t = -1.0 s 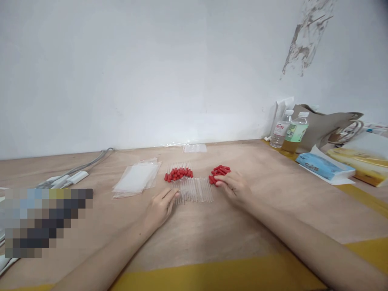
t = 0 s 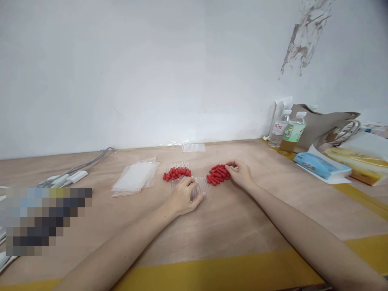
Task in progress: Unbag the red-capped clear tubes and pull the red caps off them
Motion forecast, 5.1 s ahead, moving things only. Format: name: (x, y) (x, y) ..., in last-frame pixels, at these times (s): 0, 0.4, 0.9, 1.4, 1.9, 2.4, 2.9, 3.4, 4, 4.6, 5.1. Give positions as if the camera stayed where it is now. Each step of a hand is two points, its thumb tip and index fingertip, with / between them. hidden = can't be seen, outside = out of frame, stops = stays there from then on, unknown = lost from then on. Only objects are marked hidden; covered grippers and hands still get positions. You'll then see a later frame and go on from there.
red cap: hidden (165, 177) (165, 172) (165, 176) (177, 196) (182, 203) (182, 202) (180, 202) (179, 204) (179, 206) (179, 201)
clear tube: hidden hidden hidden (157, 176) (188, 196) (188, 201) (188, 202) (186, 202) (184, 203) (184, 204) (185, 201)
left hand: (201, 194)/(199, 188) (164, 184)/(166, 178) (171, 170)/(170, 170) (162, 178)/(160, 172) (170, 199)/(174, 193) (181, 202)/(185, 196) (181, 202)/(182, 200) (179, 202)/(177, 209) (178, 201)/(172, 212) (178, 202)/(173, 214) (181, 203)/(182, 203)
right hand: (228, 166)/(227, 165) (229, 163)/(227, 165) (231, 165)/(229, 167) (216, 179)/(213, 175) (192, 198)/(188, 191) (190, 201)/(189, 202) (189, 202)/(192, 204) (188, 203)/(192, 203) (192, 203)/(189, 201) (193, 205)/(188, 203) (189, 203)/(190, 203)

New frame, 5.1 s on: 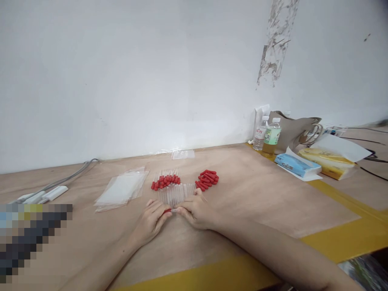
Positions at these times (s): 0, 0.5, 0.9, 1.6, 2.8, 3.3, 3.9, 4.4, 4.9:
red cap: (167, 211) (168, 212) (167, 212) (136, 193) hidden hidden (143, 192) stops
clear tube: (174, 210) (174, 212) (174, 211) (193, 184) hidden hidden hidden hidden hidden
red cap: hidden hidden hidden hidden (154, 186) (155, 187) (165, 199) (172, 207) (172, 213)
clear tube: hidden hidden hidden hidden hidden (154, 176) (176, 196) (179, 205) (178, 212)
left hand: (170, 212)/(172, 213) (167, 212)/(167, 219) (166, 211)/(165, 221) (137, 194)/(140, 187) (151, 181)/(149, 183) (151, 178)/(147, 183) (164, 203)/(167, 199) (172, 208)/(175, 205) (172, 212)/(170, 218)
right hand: (178, 212)/(179, 212) (177, 214)/(181, 212) (180, 211)/(181, 210) (198, 185)/(194, 185) (187, 201)/(191, 194) (186, 203)/(190, 194) (185, 203)/(182, 188) (181, 206)/(180, 203) (184, 211)/(181, 210)

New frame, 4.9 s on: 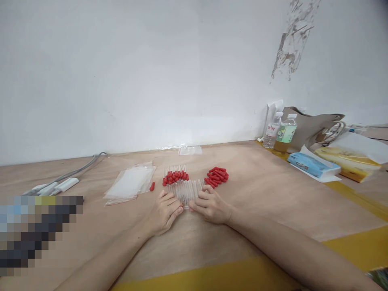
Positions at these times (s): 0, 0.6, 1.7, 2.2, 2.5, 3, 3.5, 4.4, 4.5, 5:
red cap: (182, 209) (144, 181) (147, 186) stops
clear tube: (187, 208) (200, 180) hidden hidden hidden hidden hidden hidden hidden hidden
red cap: hidden hidden hidden (169, 177) (162, 183) (181, 200) (180, 207) (180, 214) stops
clear tube: hidden hidden hidden hidden (172, 177) (190, 199) (187, 206) (186, 212) stops
left hand: (182, 207)/(179, 213) (146, 182)/(148, 174) (179, 175)/(179, 172) (173, 171)/(175, 170) (161, 187)/(164, 182) (173, 205)/(179, 201) (181, 207)/(182, 208) (178, 212)/(178, 222) (178, 213)/(177, 222) (171, 212)/(172, 221)
right hand: (193, 207)/(190, 207) (206, 184)/(201, 181) (192, 203)/(195, 193) (194, 207)/(195, 191) (193, 204)/(195, 185) (192, 202)/(190, 196) (190, 206)/(191, 206) (196, 212)/(191, 213) (196, 212)/(191, 213) (199, 211)/(191, 212)

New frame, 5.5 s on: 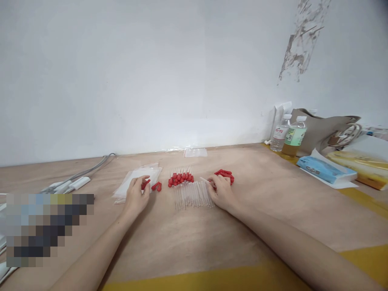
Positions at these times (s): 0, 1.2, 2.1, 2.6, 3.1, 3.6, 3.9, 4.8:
red cap: hidden (170, 176) (186, 205) (190, 206) (187, 215) (150, 178) (149, 180) hidden
clear tube: hidden (174, 172) (196, 203) (196, 205) (194, 214) (210, 181) (209, 190) hidden
left hand: (148, 183)/(150, 178) (175, 174)/(175, 172) (181, 211)/(185, 203) (190, 206)/(192, 207) (187, 212)/(188, 219) (149, 178)/(153, 179) (154, 180)/(152, 177) (171, 178)/(168, 185)
right hand: (210, 184)/(207, 184) (200, 198)/(202, 191) (200, 202)/(196, 200) (199, 207)/(199, 206) (205, 214)/(197, 214) (215, 184)/(210, 182) (210, 190)/(209, 191) (203, 198)/(204, 191)

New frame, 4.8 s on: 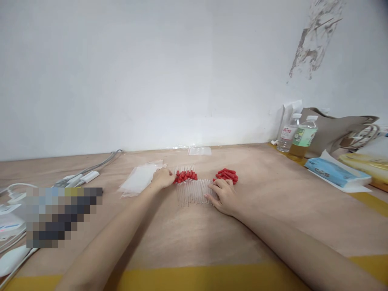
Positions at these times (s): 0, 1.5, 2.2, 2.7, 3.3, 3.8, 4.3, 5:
red cap: (174, 179) (190, 206) (149, 175) hidden hidden hidden hidden hidden
clear tube: hidden (196, 205) (209, 186) hidden hidden hidden hidden hidden
red cap: hidden hidden hidden hidden (176, 189) (189, 202) (191, 207) (157, 179)
clear tube: hidden hidden hidden hidden hidden (196, 201) (196, 206) (209, 178)
left hand: (175, 175)/(172, 181) (189, 206)/(188, 211) (153, 175)/(153, 170) (172, 178)/(165, 180) (175, 189)/(173, 190) (190, 205)/(191, 200) (190, 207)/(188, 210) (156, 179)/(161, 176)
right hand: (206, 195)/(208, 188) (202, 206)/(200, 206) (211, 186)/(209, 187) (200, 198)/(203, 189) (206, 192)/(207, 175) (198, 203)/(197, 205) (200, 207)/(201, 208) (218, 183)/(211, 178)

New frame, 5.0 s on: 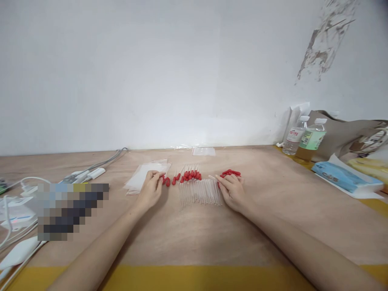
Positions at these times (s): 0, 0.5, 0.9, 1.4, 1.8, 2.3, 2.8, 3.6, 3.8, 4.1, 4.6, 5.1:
clear tube: (213, 178) (213, 187) hidden hidden hidden hidden hidden hidden hidden hidden hidden hidden
red cap: hidden hidden hidden (186, 188) (195, 195) (197, 205) (196, 210) (161, 173) (165, 172) hidden hidden hidden
clear tube: hidden hidden hidden (197, 186) (205, 195) (202, 204) (201, 210) (202, 181) (193, 184) hidden hidden hidden
red cap: hidden hidden hidden hidden hidden (174, 181) (174, 181) (174, 181) (174, 181) (174, 181) (177, 177) (182, 198)
clear tube: hidden hidden hidden hidden hidden hidden hidden hidden hidden hidden (179, 168) (193, 197)
left hand: (162, 178)/(166, 175) (170, 175)/(169, 173) (188, 173)/(183, 176) (181, 188)/(183, 188) (192, 198)/(194, 193) (197, 204)/(197, 205) (196, 209)/(195, 213) (165, 173)/(166, 167) (167, 172)/(168, 169) (174, 172)/(172, 174) (179, 169)/(175, 171) (188, 199)/(186, 196)
right hand: (222, 183)/(216, 178) (214, 188)/(213, 187) (206, 197)/(210, 191) (210, 190)/(213, 173) (208, 197)/(205, 195) (205, 205)/(207, 205) (210, 208)/(207, 208) (207, 185)/(202, 184) (195, 187)/(192, 187) (182, 197)/(188, 193) (195, 181)/(199, 181) (203, 203)/(202, 185)

